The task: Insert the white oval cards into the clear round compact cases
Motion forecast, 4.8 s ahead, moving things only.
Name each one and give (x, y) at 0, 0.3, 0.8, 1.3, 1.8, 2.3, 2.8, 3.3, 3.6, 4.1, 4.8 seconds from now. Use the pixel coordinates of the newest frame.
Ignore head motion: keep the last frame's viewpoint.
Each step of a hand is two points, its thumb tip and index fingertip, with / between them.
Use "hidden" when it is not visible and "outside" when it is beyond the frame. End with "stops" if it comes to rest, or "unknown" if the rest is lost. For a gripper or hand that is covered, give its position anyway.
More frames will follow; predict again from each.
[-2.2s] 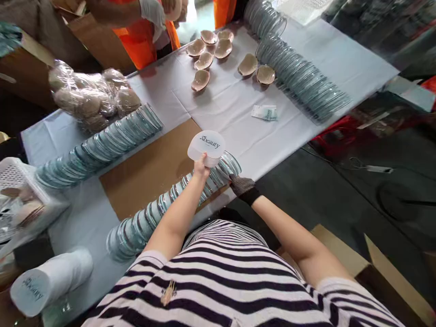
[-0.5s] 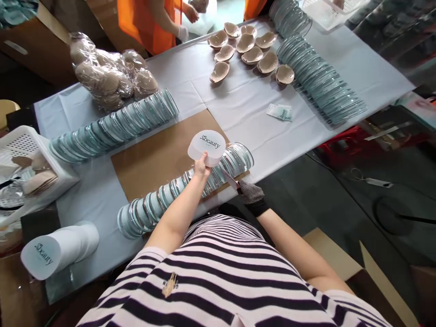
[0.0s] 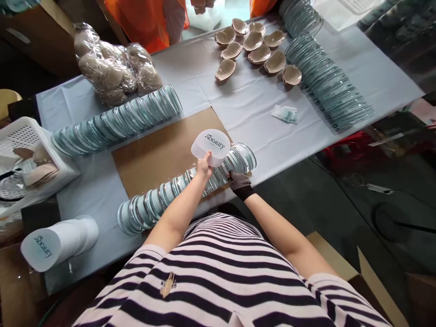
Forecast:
small stack of white oval cards: (211, 145) (211, 145) (213, 148) (192, 154) (196, 154) (196, 153) (187, 163) (181, 161) (182, 161) (182, 161) (170, 172)
white oval card: hidden hidden (215, 145) (229, 169) (218, 175) hidden hidden hidden hidden hidden hidden
white oval card: hidden hidden hidden hidden hidden hidden (195, 158) (213, 198) (208, 188) hidden hidden
left hand: (210, 151)/(206, 146) (211, 150)/(205, 145) (213, 152)/(207, 147) (192, 159)/(187, 155) (195, 158)/(191, 154) (196, 159)/(192, 154) (195, 165)/(192, 159) (180, 166)/(176, 161) (181, 166)/(178, 161) (181, 167)/(178, 162) (179, 170)/(175, 165)
right hand: (230, 176)/(229, 176) (225, 179)/(224, 179) (230, 146)/(233, 134) (238, 177)/(239, 174) (221, 182)/(224, 180) (215, 184)/(213, 183) (202, 162)/(204, 149) (219, 205)/(220, 199) (207, 191)/(211, 189) (202, 192)/(201, 191) (189, 167)/(189, 162)

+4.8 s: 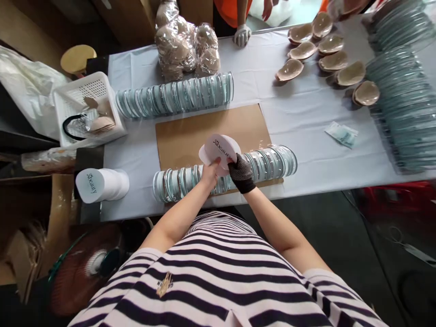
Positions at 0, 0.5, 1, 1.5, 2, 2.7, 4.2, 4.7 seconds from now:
small stack of white oval cards: (211, 156) (211, 152) (211, 152) (211, 153) (212, 151) (197, 154) (187, 159) (183, 152)
white oval card: (222, 150) (225, 197) (224, 183) hidden hidden hidden hidden hidden
white oval card: hidden hidden hidden hidden hidden hidden (197, 158) (198, 194)
left hand: (220, 157)/(216, 151) (208, 155)/(206, 150) (209, 155)/(207, 150) (209, 155)/(206, 150) (209, 156)/(207, 151) (194, 157)/(192, 151) (192, 163)/(193, 157) (182, 156)/(181, 152)
right hand: (232, 157)/(230, 153) (228, 206)/(229, 200) (223, 189)/(224, 189) (215, 180)/(215, 184) (231, 168)/(231, 165) (221, 212)/(224, 207) (201, 167)/(203, 162) (199, 205)/(202, 198)

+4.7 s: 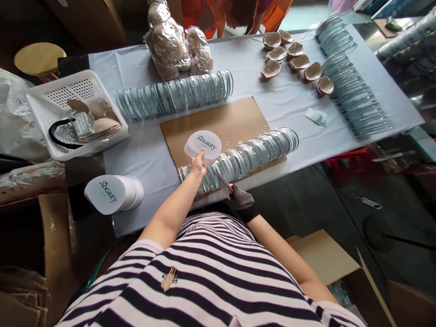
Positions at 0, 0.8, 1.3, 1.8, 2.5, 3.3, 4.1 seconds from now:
small stack of white oval cards: (203, 145) (204, 147) (201, 153) (188, 151) (188, 152) (183, 161) (173, 158)
white oval card: hidden hidden (211, 150) (220, 195) (211, 181) hidden hidden
white oval card: hidden hidden hidden hidden hidden (195, 156) (196, 186)
left hand: (203, 149)/(200, 146) (205, 149)/(199, 147) (208, 155)/(204, 150) (187, 153)/(182, 150) (189, 154)/(184, 151) (194, 160)/(189, 156) (171, 160)/(171, 157)
right hand: (229, 193)/(228, 186) (219, 184)/(215, 184) (220, 154)/(222, 143) (228, 201)/(225, 192) (212, 185)/(213, 184) (201, 163)/(203, 149) (197, 189)/(200, 186)

